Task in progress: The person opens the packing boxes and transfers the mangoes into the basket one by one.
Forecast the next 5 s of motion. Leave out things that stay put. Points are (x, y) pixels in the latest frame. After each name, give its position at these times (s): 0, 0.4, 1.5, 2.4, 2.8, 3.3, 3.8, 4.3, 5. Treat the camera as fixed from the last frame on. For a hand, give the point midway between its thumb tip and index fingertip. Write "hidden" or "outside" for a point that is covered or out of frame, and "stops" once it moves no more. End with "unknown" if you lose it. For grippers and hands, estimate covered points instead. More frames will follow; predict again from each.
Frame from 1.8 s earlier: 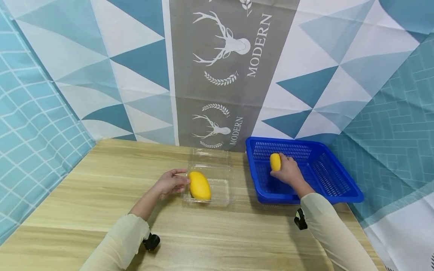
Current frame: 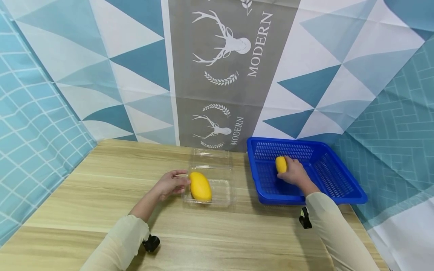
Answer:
right hand: (280, 165) (279, 168) (278, 172) (284, 161) (285, 157) (278, 155) (270, 153) (257, 155) (240, 159)

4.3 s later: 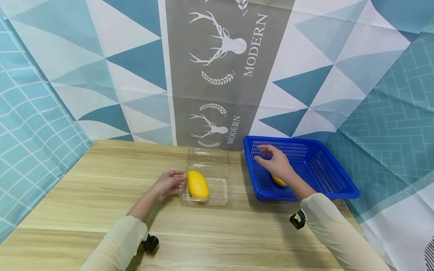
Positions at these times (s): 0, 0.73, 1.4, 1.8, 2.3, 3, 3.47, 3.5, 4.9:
right hand: (253, 153) (237, 157) (223, 163) (217, 166) (213, 169) (205, 173) (204, 174) (203, 174) (196, 177)

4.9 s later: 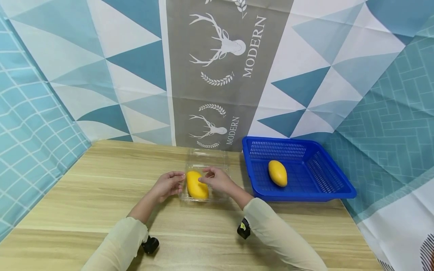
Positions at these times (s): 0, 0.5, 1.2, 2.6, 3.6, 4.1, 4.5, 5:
right hand: (195, 177) (194, 177) (192, 176) (189, 179) (186, 181) (187, 181) (188, 180) (190, 179)

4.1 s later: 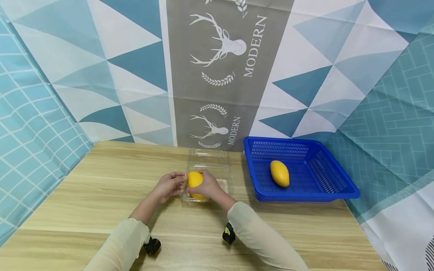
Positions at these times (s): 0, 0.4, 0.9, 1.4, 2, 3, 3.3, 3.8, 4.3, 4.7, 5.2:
yellow mango: (198, 186) (199, 185) (201, 184) (204, 183) (211, 179) (220, 173) (223, 173) (229, 170) (231, 167) (236, 164) (241, 161)
right hand: (188, 182) (190, 181) (191, 179) (195, 177) (201, 173) (211, 168) (215, 167) (220, 164) (222, 161) (227, 158) (233, 155)

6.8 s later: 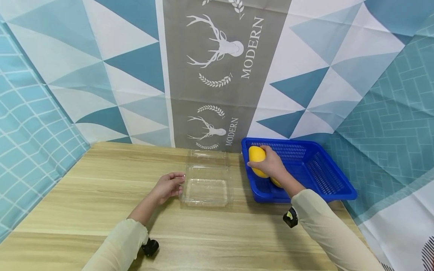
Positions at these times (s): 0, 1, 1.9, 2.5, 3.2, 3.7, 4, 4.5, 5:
yellow mango: (259, 162) (270, 164) (281, 166) (286, 170) (292, 171) (296, 172) (298, 173) stops
right hand: (252, 155) (264, 158) (275, 161) (280, 163) (287, 165) (292, 166) (293, 166) stops

